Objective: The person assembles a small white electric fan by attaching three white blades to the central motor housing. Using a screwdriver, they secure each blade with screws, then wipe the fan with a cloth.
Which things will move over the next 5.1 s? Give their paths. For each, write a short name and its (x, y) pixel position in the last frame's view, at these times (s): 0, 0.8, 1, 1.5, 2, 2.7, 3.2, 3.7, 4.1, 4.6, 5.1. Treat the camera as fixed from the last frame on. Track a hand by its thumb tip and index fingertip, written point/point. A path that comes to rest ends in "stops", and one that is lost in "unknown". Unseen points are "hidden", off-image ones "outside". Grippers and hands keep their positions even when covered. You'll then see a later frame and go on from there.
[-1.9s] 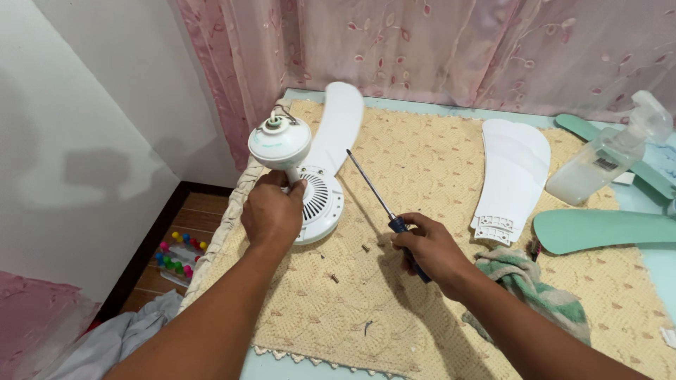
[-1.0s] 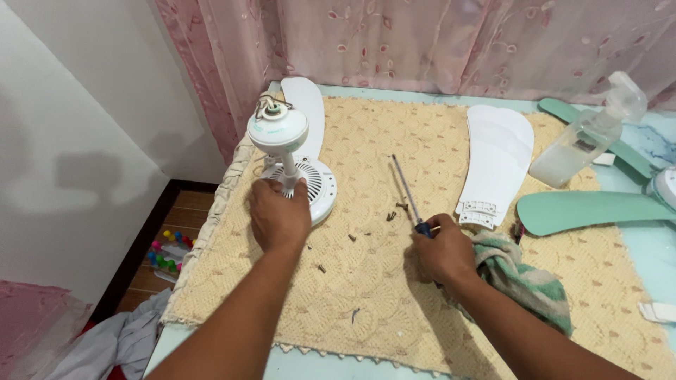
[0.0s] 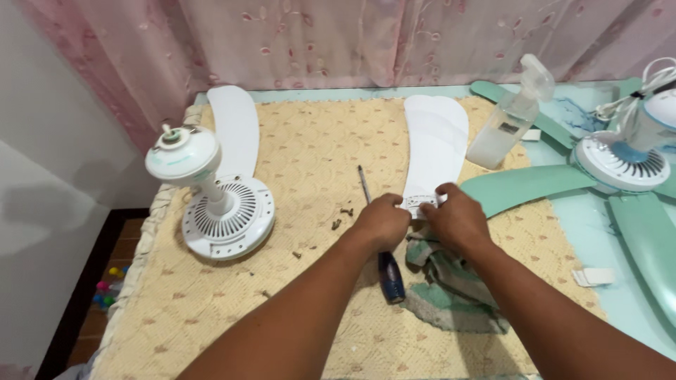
white fan blade: (435, 150) (418, 142) (376, 144) (341, 162) (340, 158) (343, 148) (334, 143) (343, 144) (342, 156) (335, 161) (332, 159)
left hand: (405, 215)/(398, 203) (389, 190)/(393, 197) (355, 181)/(369, 189) (275, 199)/(292, 210) (236, 198)/(208, 199) (233, 190)/(225, 188) (238, 187)/(227, 185) (239, 200)/(220, 201) (278, 226)/(276, 191) (273, 235)/(278, 208) (273, 233)/(282, 192)
right hand: (423, 208)/(439, 194) (405, 180)/(406, 177) (372, 183)/(370, 181) (331, 191)/(332, 196) (338, 190)/(330, 194) (338, 182)/(331, 185) (330, 175)/(324, 179) (334, 178)/(327, 183) (330, 187)/(324, 193) (337, 192)/(337, 203) (331, 224)/(341, 225)

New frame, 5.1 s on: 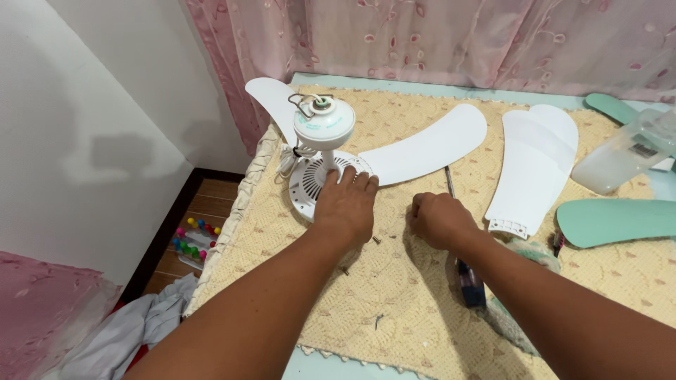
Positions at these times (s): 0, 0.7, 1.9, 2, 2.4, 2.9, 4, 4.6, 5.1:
blue-handled screwdriver: (465, 268) (465, 268) (465, 268) (465, 268) (465, 268) (467, 246) (431, 233) (441, 117) (422, 101)
white fan blade: (428, 149) (437, 139) (433, 141) (430, 142) (429, 148) stops
right hand: (411, 214)/(420, 218) (391, 171)/(387, 174) (380, 173)/(381, 178) (387, 172)/(387, 177) (439, 195)/(450, 193) (457, 207)/(465, 204) (425, 244)/(435, 234) (455, 125)/(452, 107) (426, 61)/(441, 30)

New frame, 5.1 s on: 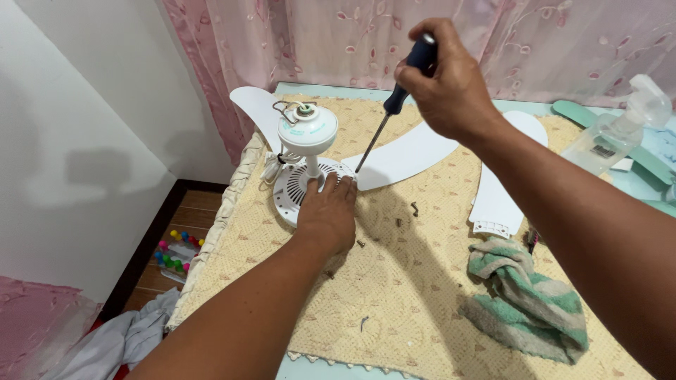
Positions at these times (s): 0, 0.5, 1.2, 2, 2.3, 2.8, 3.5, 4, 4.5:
blue-handled screwdriver: (393, 106) (377, 107) (368, 99) (353, 112) (365, 105) (365, 112) stops
left hand: (342, 218)/(350, 180) (343, 219)/(350, 181) (347, 217)/(350, 184) (376, 154)/(347, 125) (373, 107)/(356, 98) (374, 124)/(362, 120) (372, 125)/(360, 124) stops
right hand: (403, 70)/(415, 41) (388, 75)/(397, 49) (363, 75)/(368, 44) (341, 83)/(353, 46) (354, 74)/(358, 49) (356, 80)/(360, 46) (355, 85)/(359, 46) (348, 83)/(360, 50) (349, 83)/(376, 58)

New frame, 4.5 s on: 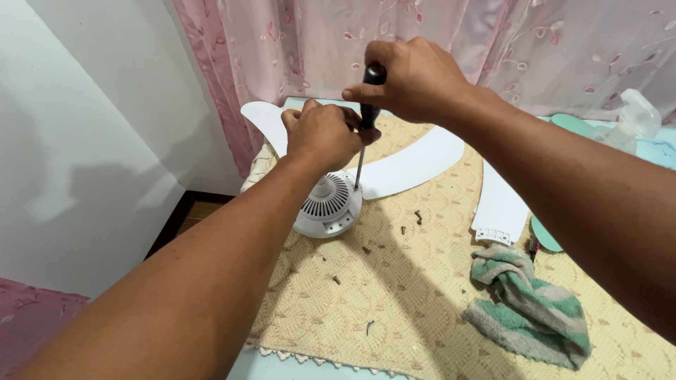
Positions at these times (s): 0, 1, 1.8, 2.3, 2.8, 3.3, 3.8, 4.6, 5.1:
left hand: (378, 136)/(362, 137) (378, 134)/(363, 132) (376, 135)/(364, 132) (376, 134)/(363, 132) (375, 135)/(353, 137) (372, 136)/(357, 136) (374, 133)/(355, 136) (356, 140)/(359, 131) (351, 139)/(359, 130)
right hand: (353, 98)/(378, 75) (353, 92)/(364, 63) (351, 92)/(372, 72) (353, 97)/(367, 71) (346, 100)/(346, 69) (353, 94)/(345, 63) (353, 96)/(347, 68) (357, 101)/(358, 75) (350, 93)/(358, 68)

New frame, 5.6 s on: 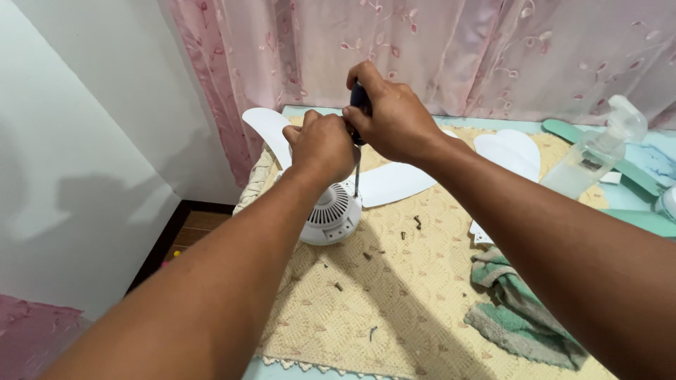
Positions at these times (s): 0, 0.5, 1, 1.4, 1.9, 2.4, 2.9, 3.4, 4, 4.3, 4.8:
blue-handled screwdriver: (358, 134) (431, 142) (463, 183) (456, 172) (458, 170) (460, 165) (464, 153) (462, 146) (461, 144) stops
small dark screw: (402, 234) (402, 234) (402, 234) (404, 233) (389, 221) (374, 209) (358, 197) (357, 184) (353, 181) (352, 180) (348, 172)
left hand: (351, 149)/(352, 141) (353, 143)/(358, 126) (402, 211)/(406, 207) (405, 241)/(400, 236) (397, 232)/(396, 234) (379, 224)/(373, 227) (352, 197)/(356, 200) (350, 184)/(359, 189) (345, 177)/(354, 183) (343, 177)/(353, 182) (339, 168)/(352, 176)
right hand: (348, 111)/(358, 87) (446, 104)/(456, 99) (488, 150)/(492, 146) (465, 140)/(477, 134) (464, 139)/(480, 134) (480, 131)/(488, 129) (503, 121)/(508, 126) (504, 115)/(510, 120) (504, 114)/(511, 114) (505, 116)/(512, 115) (503, 122)/(511, 109)

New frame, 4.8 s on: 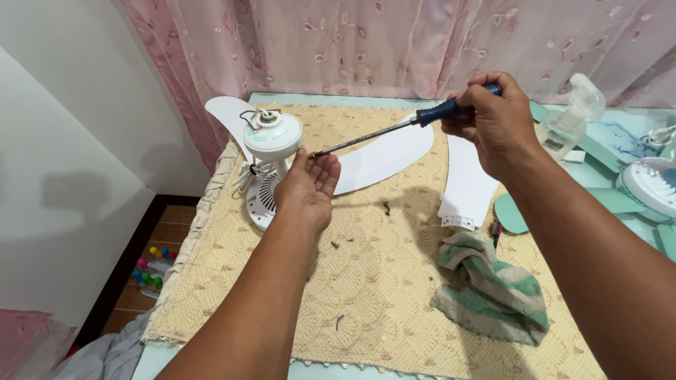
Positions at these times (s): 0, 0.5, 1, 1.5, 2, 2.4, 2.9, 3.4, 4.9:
blue-handled screwdriver: (423, 117) (425, 105) (390, 75) (343, 82) (330, 99) (327, 102) (319, 100) (315, 97) (313, 102)
small dark screw: (314, 155) (324, 154) (336, 152) (319, 156) (313, 171) stops
left hand: (302, 151)/(317, 158) (351, 161)/(349, 165) (373, 80)/(361, 52) (355, 88)/(350, 75) (338, 107)/(332, 99) (338, 109)/(328, 100) (329, 112)/(320, 106) (323, 108)/(314, 100) (323, 95)/(320, 93)
right hand: (463, 97)/(472, 82) (459, 74)/(470, 60) (406, 31)/(416, 11) (335, 56)/(351, 25) (324, 80)/(331, 52) (324, 82)/(329, 55) (325, 86)/(310, 47) (303, 77)/(301, 44) (306, 79)/(299, 48)

